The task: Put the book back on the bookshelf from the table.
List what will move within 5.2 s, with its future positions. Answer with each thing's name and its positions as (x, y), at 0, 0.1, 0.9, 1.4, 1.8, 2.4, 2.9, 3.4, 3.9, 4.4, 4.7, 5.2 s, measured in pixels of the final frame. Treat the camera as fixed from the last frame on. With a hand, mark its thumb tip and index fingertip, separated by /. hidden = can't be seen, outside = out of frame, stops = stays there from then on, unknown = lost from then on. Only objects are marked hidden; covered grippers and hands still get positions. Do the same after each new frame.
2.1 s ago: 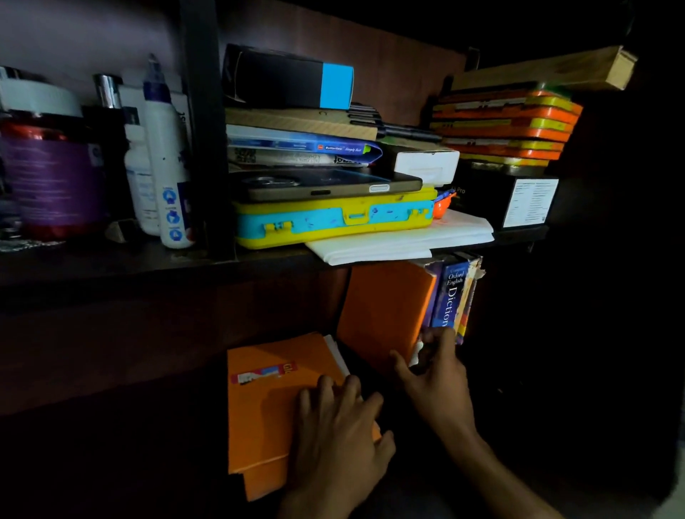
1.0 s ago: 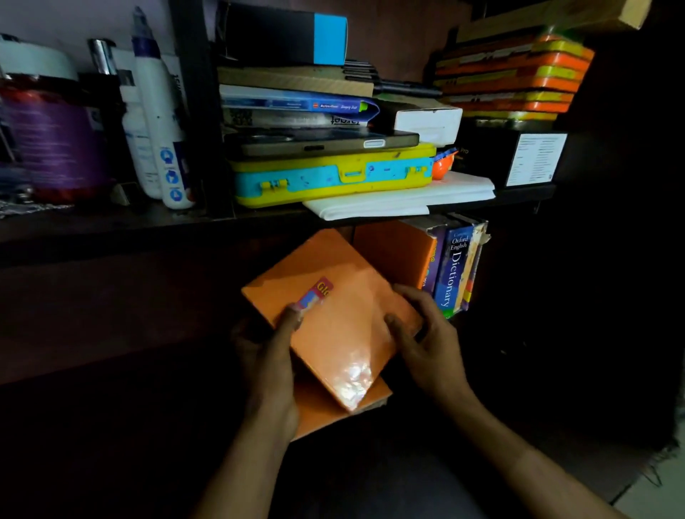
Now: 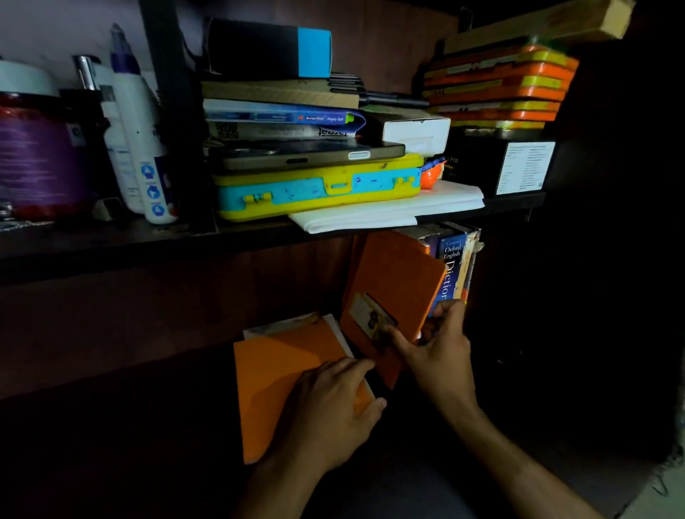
orange notebook with stickers: (391, 305) (392, 304) (378, 292) (414, 296) stops
plain orange notebook: (291, 385) (291, 385) (291, 385) (303, 384) (314, 324) (388, 295) (376, 289) stops
white school handbook: (284, 324) (284, 324) (284, 324) (284, 324) (284, 324) (284, 324) (303, 382) (294, 364) (287, 369) (271, 351) stops
left hand: (387, 389)/(377, 346) (389, 391)/(377, 346) (391, 398)/(383, 354) (281, 362)/(245, 327) (318, 323)/(291, 303) (379, 409)/(376, 356) (285, 338)/(274, 326) (311, 398)/(274, 372) (285, 436)/(270, 407) outside unknown
right hand: (389, 329)/(428, 318) (391, 328)/(422, 326) (391, 336)/(401, 331) (342, 374)/(353, 368) (349, 366)/(358, 322) (390, 325)/(406, 297) (368, 355)/(373, 357) (368, 448)/(378, 388) (341, 448)/(347, 402) unknown

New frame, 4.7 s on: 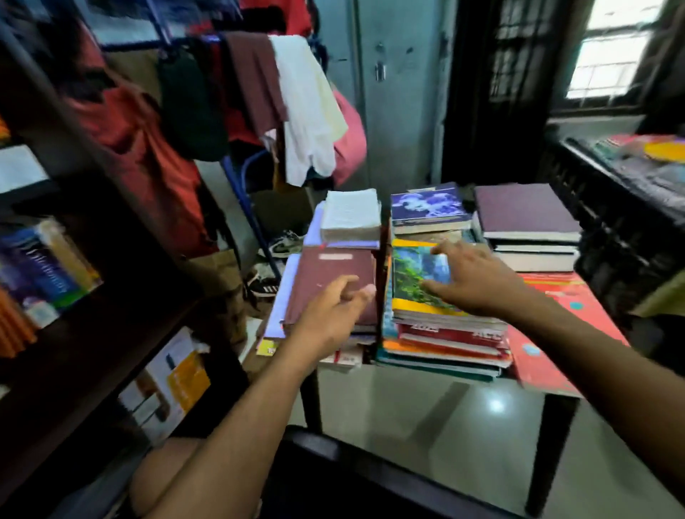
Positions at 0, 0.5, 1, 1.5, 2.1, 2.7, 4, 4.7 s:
waterfall cover notebook: (426, 278) (447, 279) (311, 281) outside outside outside outside outside
left hand: (380, 288)/(363, 281) (427, 276)/(401, 289) (294, 305)/(287, 296) outside outside outside outside outside
right hand: (418, 282)/(435, 259) (459, 285)/(476, 285) (341, 299)/(343, 252) (9, 378)/(22, 327) outside outside outside outside

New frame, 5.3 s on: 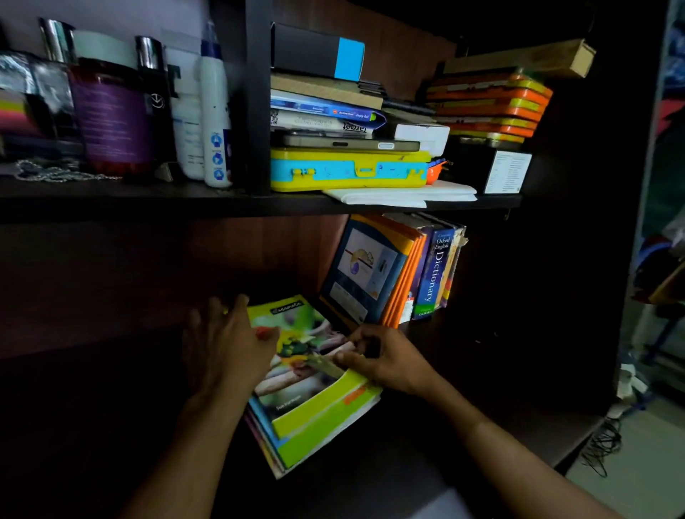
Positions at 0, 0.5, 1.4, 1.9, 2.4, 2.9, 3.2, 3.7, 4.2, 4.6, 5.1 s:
green parrot cover notebook: (300, 362) (300, 298) (364, 277) (400, 273) (400, 273) (400, 273) hidden hidden hidden hidden hidden
blue and green cartoon animal notebook: (326, 423) (326, 423) (311, 388) (302, 327) (354, 280) (355, 282) (354, 279) (358, 280) (371, 262) stops
teal cartoon painter notebook: hidden hidden hidden (293, 423) (301, 390) (296, 387) (295, 384) (303, 383) (279, 308) (343, 289) (372, 291)
pink cartoon notebook: hidden hidden hidden (274, 456) (274, 456) (274, 456) (274, 456) (274, 456) (274, 456) (274, 456) (300, 396)
left hand: (272, 332)/(242, 308) (295, 298)/(299, 313) (309, 330)/(296, 303) (255, 298)/(245, 280) (353, 374)/(353, 343) (354, 378)/(348, 338) (355, 378)/(350, 338) (283, 345)/(249, 325) (226, 274)/(194, 260) (362, 346)/(360, 281) (353, 371)/(349, 335)
right hand: (335, 352)/(347, 350) (341, 332)/(367, 288) (372, 313)/(391, 315) (309, 396)/(322, 331) (371, 328)/(388, 334) (350, 330)/(362, 339) (346, 337)/(365, 345) (351, 333)/(365, 340) (318, 382)/(327, 334) (347, 345)/(359, 339) (363, 338)/(378, 322)

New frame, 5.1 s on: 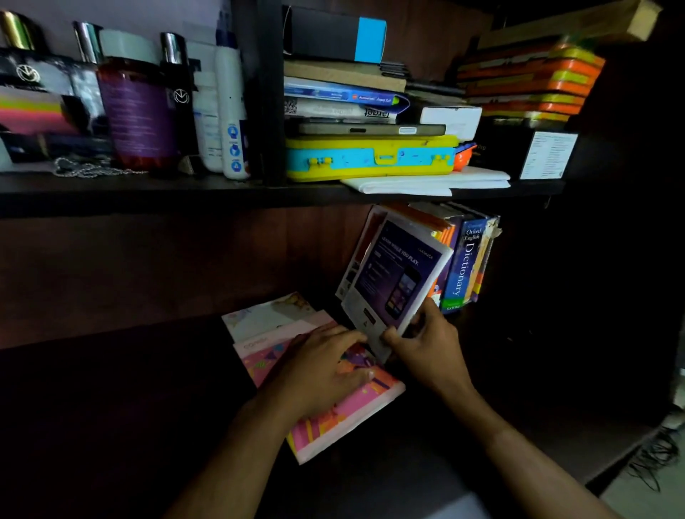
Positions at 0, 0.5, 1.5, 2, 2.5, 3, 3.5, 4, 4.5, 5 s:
white school handbook: (265, 319) (265, 319) (265, 319) (265, 319) (246, 357) (238, 359) stops
teal cartoon painter notebook: (394, 284) (385, 275) (386, 261) (386, 261) hidden hidden hidden hidden hidden hidden
pink cartoon notebook: (319, 387) (324, 389) (335, 320) (392, 277) (387, 284) (380, 274) (378, 265) stops
left hand: (374, 365)/(371, 328) (356, 348)/(353, 321) (322, 316)/(333, 286) (380, 377)/(376, 309) (354, 375)/(334, 363) (368, 364)/(359, 313) (369, 335)/(366, 291) (389, 331)/(375, 281) (479, 360)/(485, 306) unknown
right hand: (385, 331)/(401, 316) (389, 314)/(401, 326) (346, 360)/(343, 308) (397, 306)/(398, 291) (387, 319)/(408, 301) (386, 327)/(395, 327) (389, 322)/(398, 314) (404, 319)/(430, 295) (485, 363)/(488, 350) unknown

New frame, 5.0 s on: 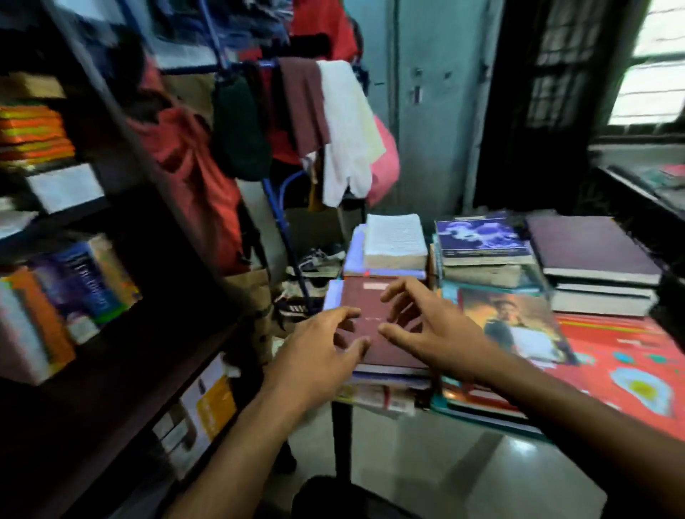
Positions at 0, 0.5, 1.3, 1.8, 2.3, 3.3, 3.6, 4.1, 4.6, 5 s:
notebook with purple jellyfish and yellow covers: (479, 235) (479, 235) (485, 237) (336, 276) outside outside outside outside outside outside
left hand: (373, 336)/(365, 311) (496, 333)/(475, 297) (461, 244)/(455, 251) (310, 303)/(310, 286) outside outside (49, 411)/(4, 383) (35, 406)/outside (29, 405)/(13, 382) (11, 416)/(6, 397)
right hand: (377, 329)/(383, 305) (524, 308)/(536, 287) (508, 244)/(511, 249) (380, 291)/(374, 272) (24, 466)/(12, 453) outside outside/(2, 366) outside/(39, 370) (15, 376)/(32, 371) outside

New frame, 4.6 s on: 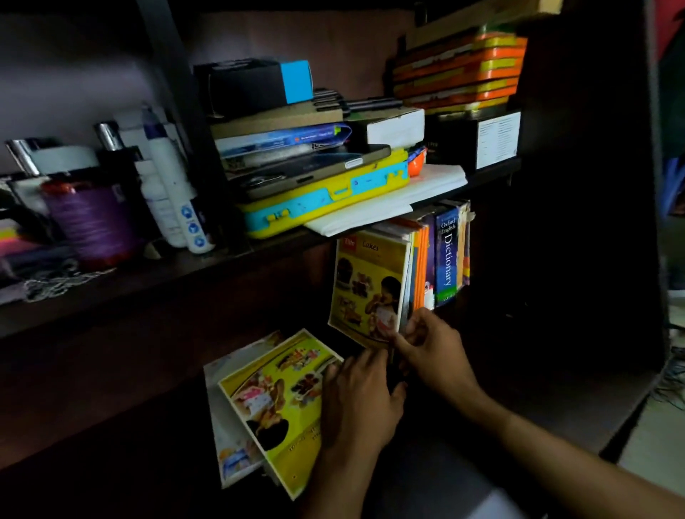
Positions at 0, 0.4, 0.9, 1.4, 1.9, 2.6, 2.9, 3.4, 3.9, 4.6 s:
yellow Elite Cakes notebook: (284, 405) (284, 405) (281, 407) (310, 401) (307, 379) (316, 351) (339, 358) (365, 302) (359, 291) (380, 271)
yellow Elite Cakes notebook: hidden hidden hidden (286, 479) (286, 479) (286, 479) (286, 479) (285, 411) (305, 423) (328, 360)
left hand: (405, 373)/(389, 340) (393, 378)/(384, 354) (396, 392)/(381, 362) (318, 375)/(307, 339) (274, 355)/(238, 326) (332, 345)/(275, 305) (352, 351)/(294, 297) (372, 393)/(363, 352) (316, 368)/(281, 336) (350, 349)/(329, 309)
right hand: (392, 335)/(408, 337) (379, 349)/(368, 333) (378, 362)/(364, 325) (363, 352)/(363, 344) (349, 389)/(353, 353) (350, 388)/(344, 339) (350, 362)/(332, 313) (374, 306)/(398, 315) (363, 347)/(374, 346) (343, 395)/(339, 332)

